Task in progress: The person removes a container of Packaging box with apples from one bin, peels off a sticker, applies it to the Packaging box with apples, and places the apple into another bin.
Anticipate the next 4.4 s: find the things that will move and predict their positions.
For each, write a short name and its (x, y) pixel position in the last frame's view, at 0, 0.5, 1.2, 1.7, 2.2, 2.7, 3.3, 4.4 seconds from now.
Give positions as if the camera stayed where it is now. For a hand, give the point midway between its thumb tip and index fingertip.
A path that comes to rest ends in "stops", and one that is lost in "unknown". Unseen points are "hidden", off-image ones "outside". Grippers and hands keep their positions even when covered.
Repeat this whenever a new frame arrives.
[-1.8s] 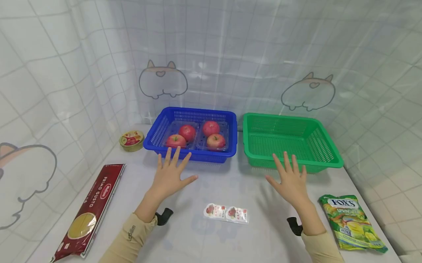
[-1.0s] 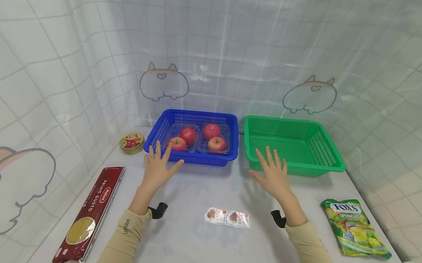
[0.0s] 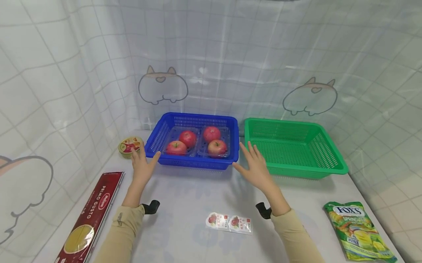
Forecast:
right hand: (232, 153) (225, 148) (212, 142) (206, 138) (209, 136) (210, 135) (210, 137) (213, 141)

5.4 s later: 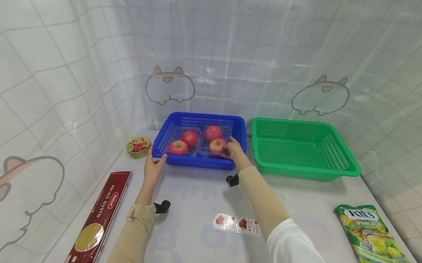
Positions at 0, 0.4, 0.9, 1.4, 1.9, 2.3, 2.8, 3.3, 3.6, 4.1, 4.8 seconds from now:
clear plastic box of two apples: (216, 141) (217, 136) (215, 132) (213, 131) (212, 128) (212, 127) (217, 131) (224, 136) (226, 138) (230, 142) (236, 151)
left hand: (150, 151) (150, 151) (157, 145) (190, 137) (193, 131) (191, 130) (190, 130) (195, 133) (196, 134) (198, 136) (206, 143)
right hand: (221, 141) (223, 138) (223, 135) (221, 134) (219, 132) (218, 133) (243, 126) (249, 120) (249, 121) (250, 130) (256, 145)

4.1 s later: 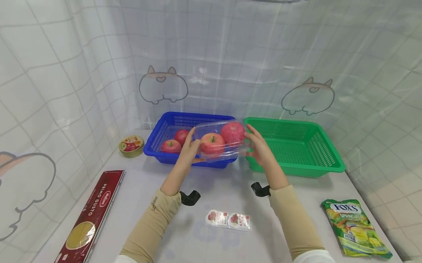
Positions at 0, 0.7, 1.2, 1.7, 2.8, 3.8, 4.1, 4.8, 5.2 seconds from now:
clear plastic box of two apples: (222, 140) (228, 149) (232, 157) (234, 171) (235, 186) stops
left hand: (191, 134) (198, 141) (202, 147) (203, 160) (206, 178) (205, 179) (202, 178) (207, 214) (214, 222)
right hand: (241, 128) (247, 143) (252, 152) (254, 167) (252, 182) (250, 184) (253, 182) (257, 179) (248, 187)

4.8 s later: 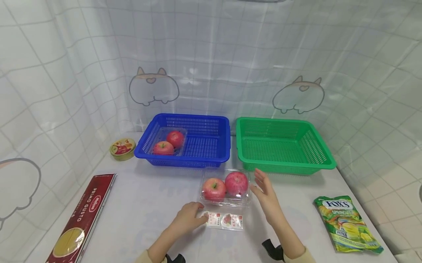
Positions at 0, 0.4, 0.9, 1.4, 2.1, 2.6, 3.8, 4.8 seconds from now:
white sticker backing sheet: (221, 221) (221, 220) (221, 228) (220, 228) (219, 227) (215, 223) (216, 227) (217, 227)
red and white fruit sticker: (231, 221) (231, 221) (233, 228) (229, 226) (227, 225) (230, 216) (229, 182) (227, 181)
left hand: (200, 216) (207, 223) (207, 231) (207, 231) (212, 230) (209, 228) (214, 226) (219, 185)
right hand: (248, 178) (240, 186) (221, 213) (217, 227) (216, 228) (224, 219) (226, 177) (224, 177)

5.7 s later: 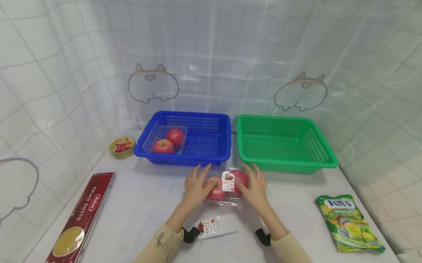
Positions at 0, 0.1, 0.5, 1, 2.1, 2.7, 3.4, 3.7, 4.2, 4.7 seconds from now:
clear plastic box of two apples: (226, 186) (226, 186) (226, 186) (225, 186) (232, 188) (239, 186) (236, 182) (234, 174) (232, 163) (233, 154)
red and white fruit sticker: (228, 181) (228, 181) (228, 182) (227, 182) (238, 181) (243, 178) (240, 172) (236, 165) (232, 154) (235, 146)
left hand: (208, 174) (202, 173) (201, 173) (202, 174) (199, 172) (208, 177) (207, 176) (206, 172) (206, 165) (211, 160)
right hand: (234, 174) (238, 174) (242, 176) (239, 176) (252, 164) (251, 157) (256, 151) (256, 155) (253, 162) (247, 163)

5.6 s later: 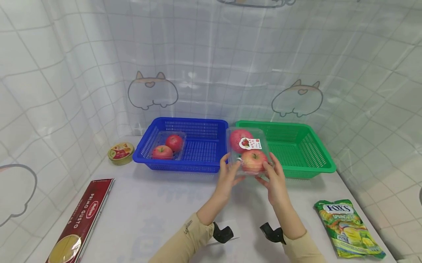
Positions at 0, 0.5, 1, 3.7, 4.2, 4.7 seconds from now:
clear plastic box of two apples: (248, 151) (260, 146) (277, 142) hidden hidden (291, 149)
red and white fruit sticker: (250, 144) (264, 137) (280, 133) hidden hidden (293, 144)
right hand: (263, 158) (277, 151) (294, 146) unknown

